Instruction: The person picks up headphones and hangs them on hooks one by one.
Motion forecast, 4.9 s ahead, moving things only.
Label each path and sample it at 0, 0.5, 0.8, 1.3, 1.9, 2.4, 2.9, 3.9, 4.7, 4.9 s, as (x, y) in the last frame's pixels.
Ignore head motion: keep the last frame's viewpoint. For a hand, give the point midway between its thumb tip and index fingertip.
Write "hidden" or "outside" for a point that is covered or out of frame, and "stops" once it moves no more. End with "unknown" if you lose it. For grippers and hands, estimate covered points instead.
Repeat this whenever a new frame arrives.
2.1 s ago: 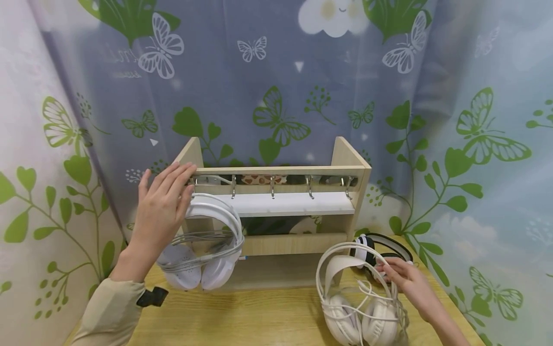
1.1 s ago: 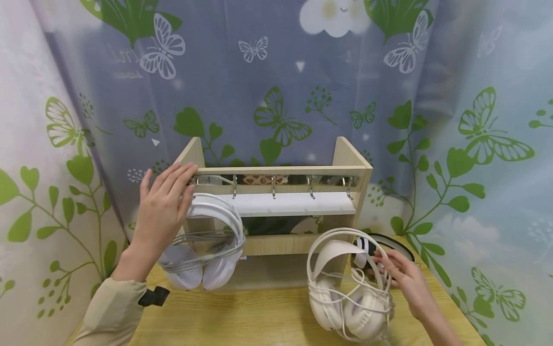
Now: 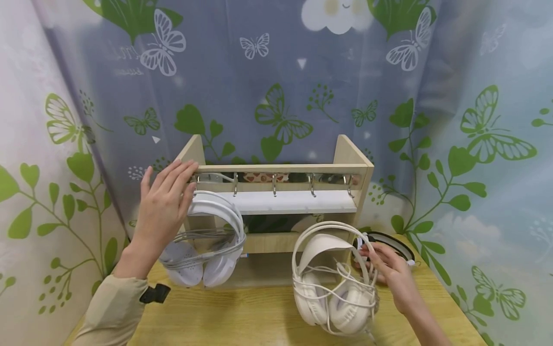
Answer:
cream headphones with wrapped cable: (334, 280) (328, 277) (324, 275) (313, 272) (305, 265) (300, 261) (294, 252) (286, 248) (286, 243) (286, 243)
right hand: (361, 243) (356, 241) (353, 238) (344, 235) (337, 228) (333, 225) (329, 216) (317, 216) stops

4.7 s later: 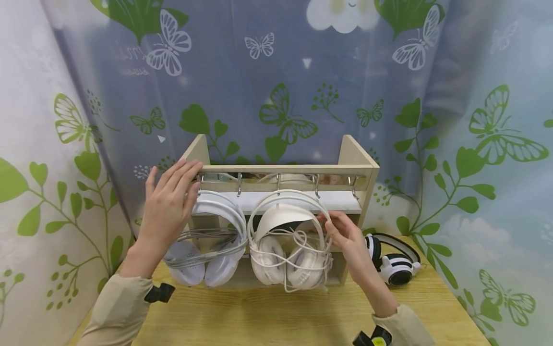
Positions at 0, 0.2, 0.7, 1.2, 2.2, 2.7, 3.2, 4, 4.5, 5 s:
right hand: (320, 216) (320, 218) (322, 220) (326, 224) (344, 231) (362, 235) (371, 238) (377, 244) (378, 248) (378, 254)

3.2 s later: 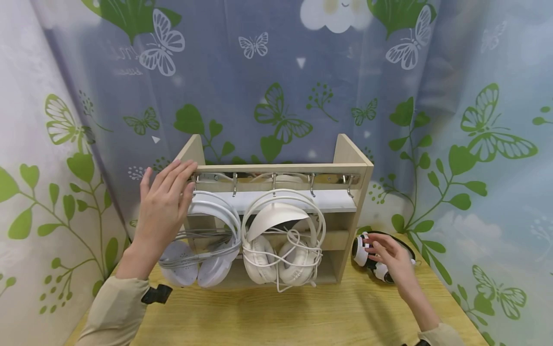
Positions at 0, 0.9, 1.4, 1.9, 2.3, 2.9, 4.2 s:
black and white headphones: (384, 257) (384, 257) (384, 257) (383, 256) (382, 256) (382, 260) (382, 271)
right hand: (366, 236) (372, 242) (373, 246) (374, 252) (373, 253) (376, 259) (377, 274)

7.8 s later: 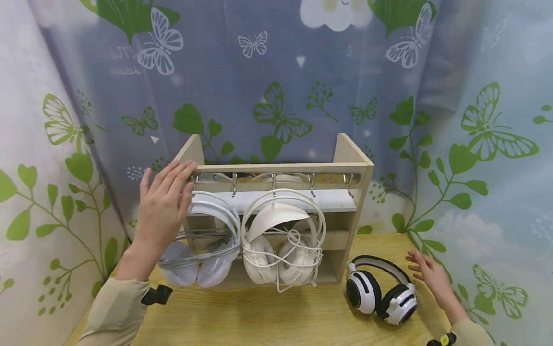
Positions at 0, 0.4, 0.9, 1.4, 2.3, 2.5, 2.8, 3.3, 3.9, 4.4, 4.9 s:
black and white headphones: (381, 289) (381, 289) (379, 290) (379, 289) (381, 295) (382, 298) (382, 300) (380, 303) (377, 303) (376, 295) (377, 290)
right hand: (405, 248) (401, 258) (397, 263) (397, 260) (397, 256) (396, 258) (396, 262) (396, 261) (388, 262) (390, 256) (392, 248)

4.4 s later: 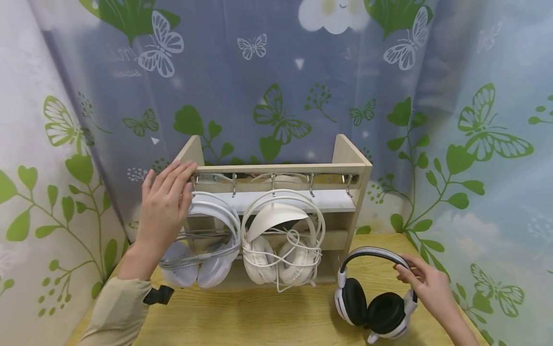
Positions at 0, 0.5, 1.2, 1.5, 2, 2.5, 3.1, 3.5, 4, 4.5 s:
black and white headphones: (375, 294) (376, 289) (377, 277) (378, 272) (379, 262) (375, 252) (371, 239) (367, 237) (364, 233) hidden
right hand: (389, 256) (390, 247) (392, 234) (393, 228) (395, 218) (390, 209) (386, 197) (380, 196) (377, 194) unknown

